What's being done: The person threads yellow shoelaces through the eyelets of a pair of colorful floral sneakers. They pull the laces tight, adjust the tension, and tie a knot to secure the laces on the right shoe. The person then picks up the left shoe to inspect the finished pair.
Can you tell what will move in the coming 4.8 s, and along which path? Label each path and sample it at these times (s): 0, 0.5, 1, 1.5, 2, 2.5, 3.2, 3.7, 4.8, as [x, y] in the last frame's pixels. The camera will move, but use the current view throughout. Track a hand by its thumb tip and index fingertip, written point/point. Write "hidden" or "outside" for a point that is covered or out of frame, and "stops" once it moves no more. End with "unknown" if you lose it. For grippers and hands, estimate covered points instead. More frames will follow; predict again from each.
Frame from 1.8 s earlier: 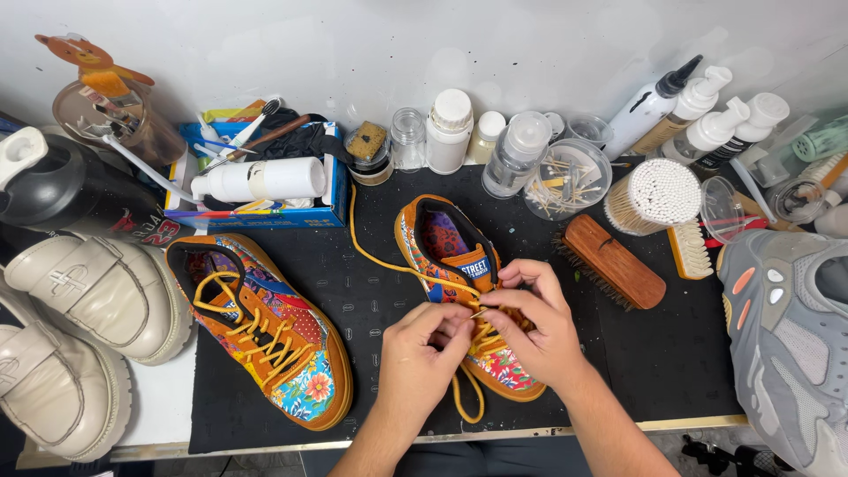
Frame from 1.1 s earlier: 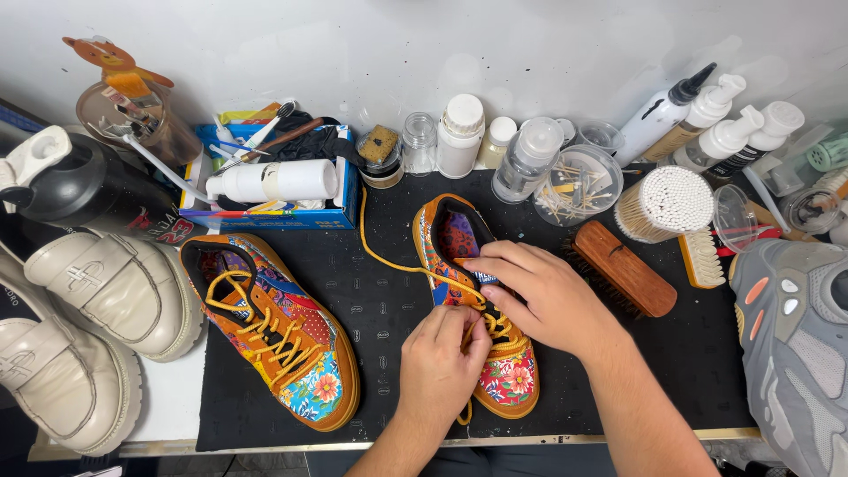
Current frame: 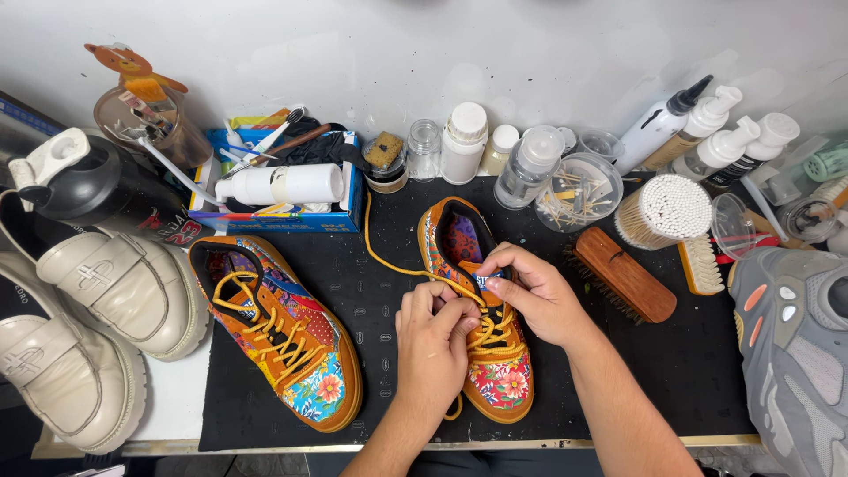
left hand: [474, 319]/[474, 311] [480, 323]/[500, 234] [486, 320]/[520, 251] [488, 320]/[513, 262] [488, 319]/[518, 265] [514, 280]/[524, 270] [516, 281]/[521, 269] [515, 287]/[520, 276] [515, 291]/[514, 280]
right hand: [491, 284]/[484, 275] [502, 302]/[500, 265] [506, 315]/[509, 286] [501, 318]/[502, 303] [507, 317]/[502, 304] [713, 284]/[710, 268] [512, 328]/[520, 314] [520, 305]/[527, 304] [515, 310]/[530, 317]

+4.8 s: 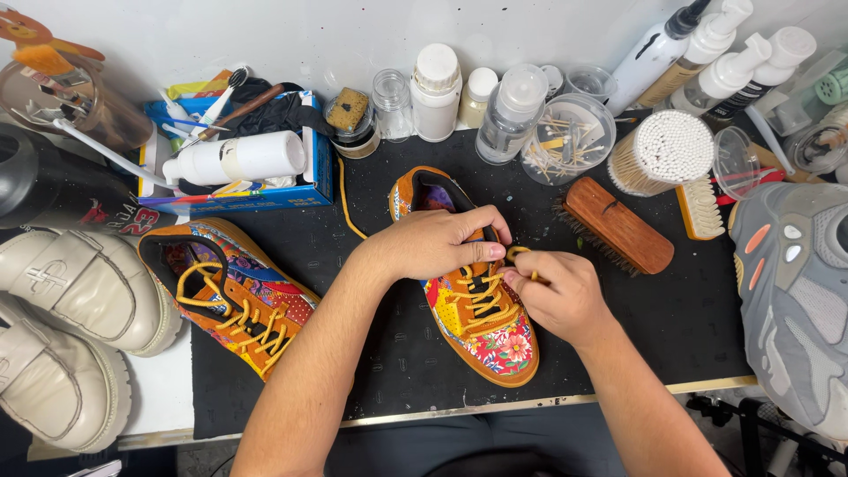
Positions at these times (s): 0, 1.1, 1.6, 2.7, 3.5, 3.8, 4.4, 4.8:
yellow shoelace: [482, 299] [487, 300] [489, 301] [490, 300] [464, 300] [459, 303] [462, 295] [464, 296]
left hand: [502, 253]/[502, 240] [478, 278]/[472, 262] [479, 278]/[475, 262] [485, 276]/[482, 256] [70, 246]/[74, 251] [423, 294]/[398, 279] [324, 253]/[351, 266] [213, 239]/[255, 249]
right hand: [503, 273]/[520, 279] [510, 280]/[517, 272] [508, 281]/[522, 276] [506, 265]/[499, 248] [491, 266]/[482, 263] [484, 265]/[471, 261] [464, 254]/[472, 260] [461, 263]/[471, 265]

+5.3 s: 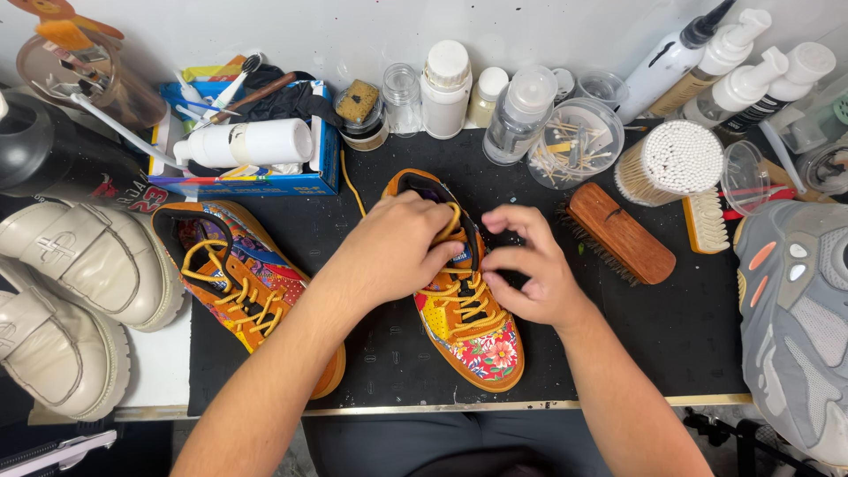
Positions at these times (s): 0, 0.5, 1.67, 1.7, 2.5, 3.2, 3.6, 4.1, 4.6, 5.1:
orange floral sneaker with red toe: [454, 281] [453, 283] [452, 274] [451, 275] [445, 272] [442, 271] [435, 276] [444, 278] stops
left hand: [462, 248]/[445, 227] [472, 242]/[446, 245] [474, 229]/[451, 229] [474, 228]/[451, 229] [459, 298]/[453, 254] [454, 221]/[444, 220] [463, 209]/[448, 213] [485, 212]/[475, 206] [289, 212]/[323, 218] [196, 274]/[205, 270]
right hand: [487, 277]/[486, 262] [483, 278]/[476, 274] [488, 261]/[491, 263] [489, 260]/[489, 262] [494, 255]/[489, 256] [487, 265]/[486, 261] [452, 309]/[479, 234] [459, 291]/[463, 286] [639, 261]/[625, 257] [691, 221]/[689, 224]

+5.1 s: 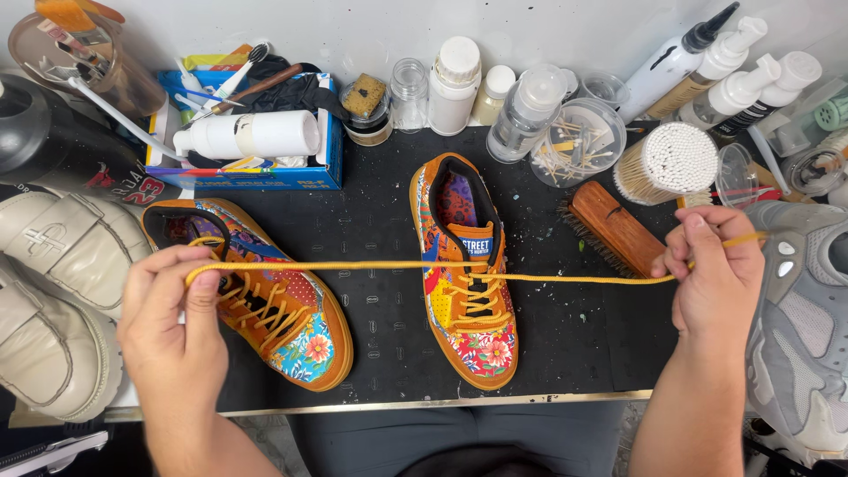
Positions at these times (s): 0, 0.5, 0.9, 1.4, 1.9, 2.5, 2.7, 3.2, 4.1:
yellow shoelace: [476, 285] [476, 284] [476, 289] [478, 297] [486, 294] [477, 299] [468, 301] stops
left hand: [207, 265]/[215, 262] [154, 264]/[184, 242] [181, 282]/[184, 260] [436, 299]/[437, 275] [467, 288]/[457, 286] [449, 285]/[441, 271] [450, 278]/[445, 268] [459, 276]/[452, 266] [453, 282]/[456, 253]
right hand: [691, 217]/[689, 220] [569, 338]/[568, 326] [494, 463]/[504, 451] [502, 297]/[518, 278] [513, 281]/[516, 272] [491, 273]/[489, 257] [482, 270]/[482, 258] [478, 275]/[477, 265] [480, 278]/[475, 254]

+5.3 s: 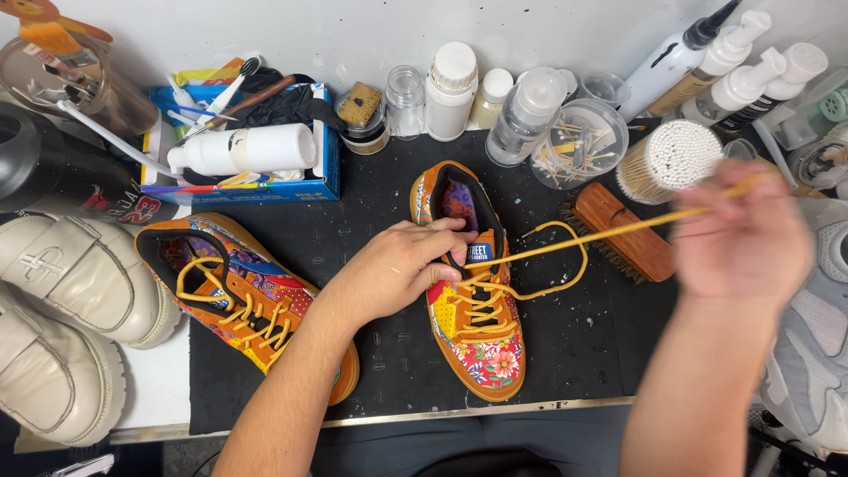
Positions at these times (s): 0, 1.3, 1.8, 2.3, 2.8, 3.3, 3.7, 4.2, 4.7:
orange floral sneaker with red toe: [468, 281] [484, 286] [479, 283] [479, 283] [475, 287] [475, 289] [473, 289] [473, 294] [481, 287]
yellow shoelace: [482, 298] [497, 303] [500, 295] [487, 301] [502, 314] [498, 314] [498, 314] [502, 319] [505, 311]
left hand: [457, 274]/[454, 257] [489, 249]/[495, 239] [449, 245]/[443, 250] [365, 248]/[323, 217] [491, 289]/[490, 264] [489, 288]/[489, 268] [488, 287]/[491, 265] [487, 289]/[489, 268] [493, 277]/[495, 258]
right hand: [774, 190]/[761, 195] [544, 245]/[549, 242] [573, 258]/[571, 243] [541, 239]/[547, 233] [520, 282]/[519, 269] [516, 288]/[523, 280] [514, 287]/[519, 278] [511, 283]/[513, 278] [529, 267]/[523, 250]

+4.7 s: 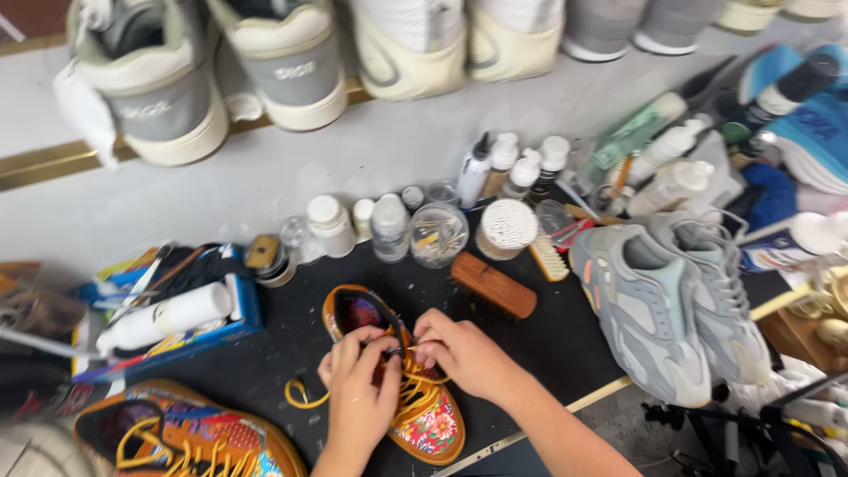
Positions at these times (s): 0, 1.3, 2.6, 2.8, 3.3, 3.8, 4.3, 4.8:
orange floral sneaker with red toe: [394, 372] [374, 372] [371, 368] [372, 370] [375, 369] [379, 371] [385, 370] [371, 374]
yellow shoelace: [415, 388] [377, 386] [374, 379] [377, 380] [373, 374] [379, 362] [394, 377] [379, 385]
left hand: [397, 361]/[394, 344] [369, 347]/[372, 337] [321, 361]/[305, 330] [350, 368]/[349, 331] [332, 343]/[340, 345] [332, 313]/[341, 302] [386, 314]/[383, 299] [360, 318]/[357, 299]
right hand: [425, 343]/[417, 331] [391, 344]/[379, 340] [397, 335]/[385, 318] [388, 353]/[379, 330] [379, 351]/[381, 339] [385, 339]/[390, 328] [407, 310]/[409, 297] [377, 359]/[372, 313]

